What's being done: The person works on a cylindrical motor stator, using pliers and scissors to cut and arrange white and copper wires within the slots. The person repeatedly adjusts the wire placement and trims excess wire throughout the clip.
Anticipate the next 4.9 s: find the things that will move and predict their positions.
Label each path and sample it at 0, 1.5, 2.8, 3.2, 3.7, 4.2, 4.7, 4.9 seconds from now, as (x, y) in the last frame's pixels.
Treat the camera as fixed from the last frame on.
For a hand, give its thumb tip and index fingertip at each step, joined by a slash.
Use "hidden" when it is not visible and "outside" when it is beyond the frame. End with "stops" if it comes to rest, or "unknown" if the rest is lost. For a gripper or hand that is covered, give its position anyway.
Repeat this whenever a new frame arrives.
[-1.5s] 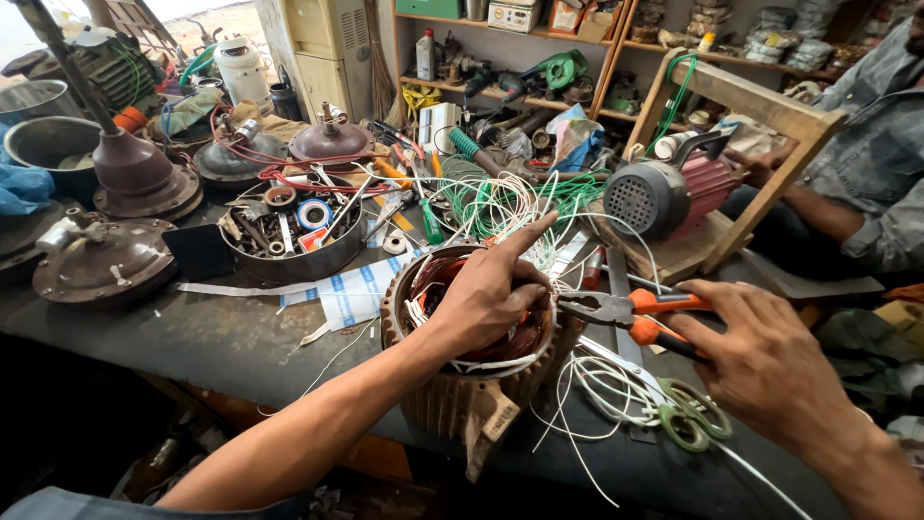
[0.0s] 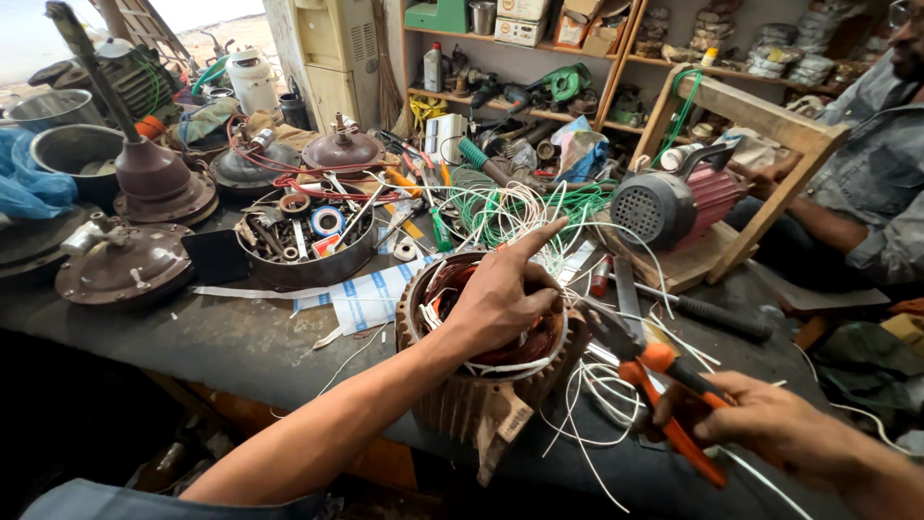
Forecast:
orange-handled pliers: (653, 367) (595, 352) hidden (664, 374) stops
left hand: (550, 296)/(564, 211) (551, 296)/(555, 197) (550, 300)/(554, 212) (545, 297)/(548, 208) (545, 299)/(551, 210) (547, 297)/(548, 214) stops
right hand: (698, 427)/(668, 408) (593, 411)/(590, 397) (627, 330)/(627, 312) (566, 297)/(575, 283) (573, 287)/(561, 286) (568, 294)/(569, 286) (622, 289)/(622, 269) (561, 315)/(566, 299)

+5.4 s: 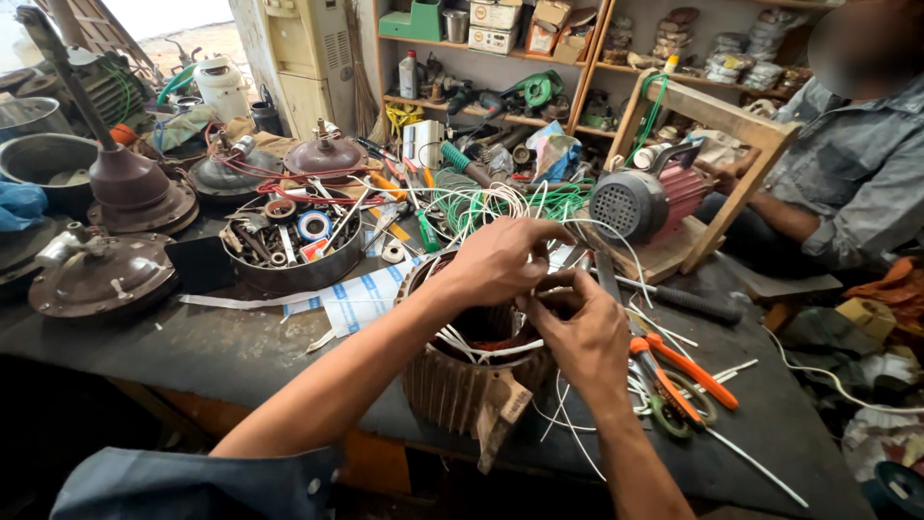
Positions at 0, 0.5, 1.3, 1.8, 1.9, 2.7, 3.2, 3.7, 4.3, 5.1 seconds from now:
left hand: (543, 264)/(567, 243) (537, 272)/(572, 243) (521, 274)/(579, 217) (523, 276)/(571, 210) (524, 277)/(572, 213) (523, 263)/(566, 207) (526, 271)/(563, 209) (518, 273)/(555, 199) (521, 278)/(558, 212) (530, 285)/(579, 250)
right hand: (523, 298)/(541, 287) (532, 296)/(545, 282) (532, 285)/(552, 270) (534, 286)/(549, 276) (532, 286)/(548, 276) (537, 289)/(542, 278) (531, 287)/(539, 279) (528, 282)/(534, 275) (526, 309)/(545, 276) (525, 306)/(556, 281)

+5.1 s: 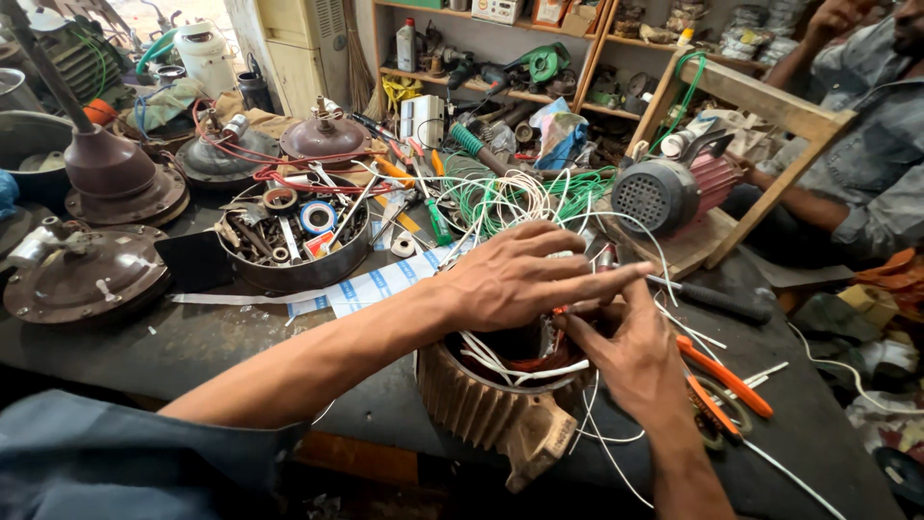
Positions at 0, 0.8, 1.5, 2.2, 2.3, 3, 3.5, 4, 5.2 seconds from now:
ribbed motor stator with copper windings: (501, 371) (499, 357) (499, 358) (500, 328) (498, 331) (505, 328) (511, 324) stops
left hand: (576, 299)/(639, 265) (553, 277)/(627, 233) (553, 278)/(613, 216) (599, 457)/(584, 323) (605, 473)/(589, 335) (572, 433)/(596, 341) (579, 413)/(599, 358) (574, 414)/(600, 351) (593, 431)/(599, 349)
right hand: (565, 318)/(597, 290) (565, 323)/(585, 291) (578, 325)/(572, 305) (595, 332)/(588, 315) (594, 332)/(590, 314) (607, 326)/(584, 311) (613, 318)/(593, 309) (605, 312)/(588, 302) (574, 292)/(558, 268)

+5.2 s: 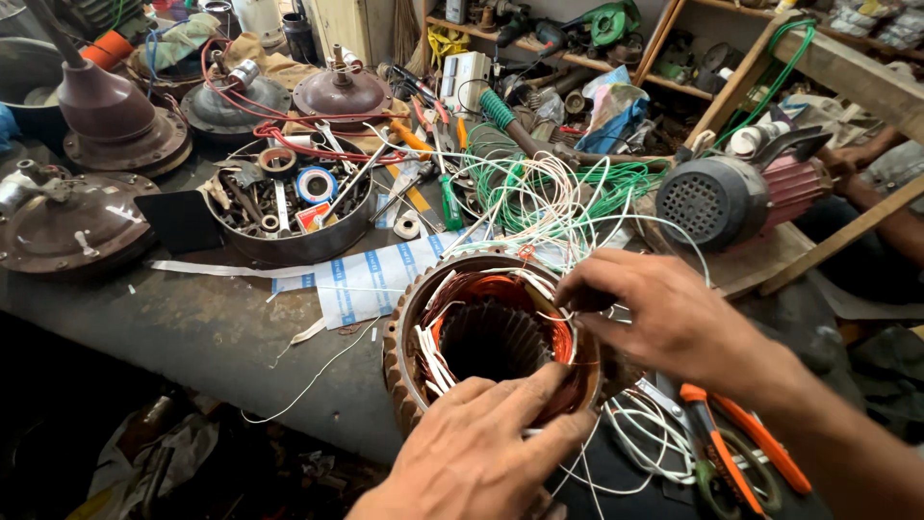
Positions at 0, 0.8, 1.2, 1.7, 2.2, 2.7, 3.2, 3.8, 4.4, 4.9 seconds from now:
ribbed motor stator with copper windings: (489, 354) (485, 391) (483, 388) (480, 387) (477, 387) (476, 389) (475, 389) (478, 383) stops
left hand: (562, 512)/(589, 414) (541, 328)/(553, 291) (540, 329)/(570, 299) (539, 331)/(565, 307) (543, 336)/(563, 301) (545, 335)/(574, 296) stops
right hand: (575, 328)/(561, 295) (570, 340)/(566, 284) (572, 338)/(584, 280) (570, 337)/(578, 282) (574, 334)/(578, 285) (558, 343)/(584, 333) (560, 364)/(596, 347) (553, 352)/(589, 338) (559, 336)/(585, 333) (560, 336)/(582, 323)

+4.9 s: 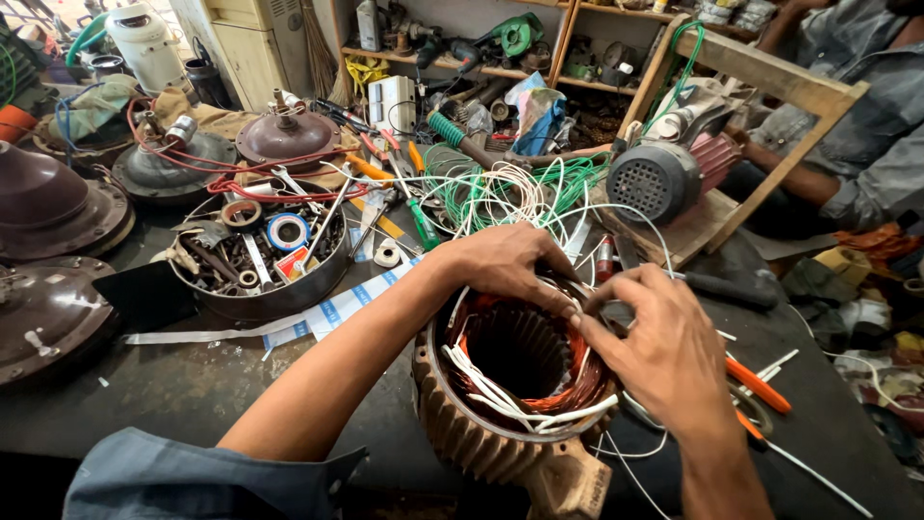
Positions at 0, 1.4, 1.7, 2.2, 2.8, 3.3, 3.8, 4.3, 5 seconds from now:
left hand: (565, 319)/(573, 281) (558, 313)/(580, 276) (554, 315)/(583, 279) (562, 310)/(582, 276) (565, 316)/(581, 277) (566, 318)/(583, 277) (563, 319)/(580, 275) (473, 166)/(492, 157) (518, 407)/(409, 356)
right hand: (578, 321)/(594, 305) (567, 323)/(581, 307) (569, 320)/(584, 309) (572, 318)/(585, 307) (600, 339)/(593, 309) (613, 358)/(596, 326) (618, 357)/(604, 326) (644, 361)/(644, 328) (660, 325)/(597, 318)

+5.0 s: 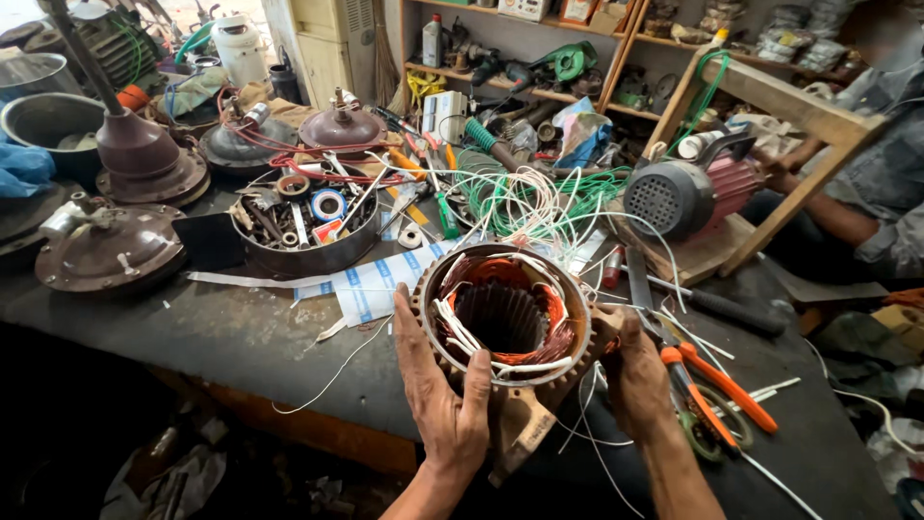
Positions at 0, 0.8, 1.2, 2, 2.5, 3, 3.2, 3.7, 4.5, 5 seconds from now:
ribbed motor stator with copper windings: (501, 339) (470, 352) (476, 344) (472, 344) (475, 324) (488, 316) (490, 314) (485, 328) (478, 355) (468, 364)
left hand: (482, 351)/(399, 298) (411, 294)/(422, 227) (377, 289)/(392, 239) (383, 379)/(362, 315) (382, 356)/(369, 308) (368, 353)/(357, 307) (368, 353)/(357, 308) (387, 359)/(372, 314) (381, 362)/(362, 300) (372, 384)/(304, 327)
right hand: (635, 316)/(584, 309) (556, 443)/(542, 426) (564, 491)/(569, 435) (551, 333)/(543, 309) (590, 390)/(572, 359) (614, 470)/(602, 472) (629, 464)/(620, 474) (604, 486)/(589, 477) (561, 428)/(562, 423) (570, 429)/(561, 399)

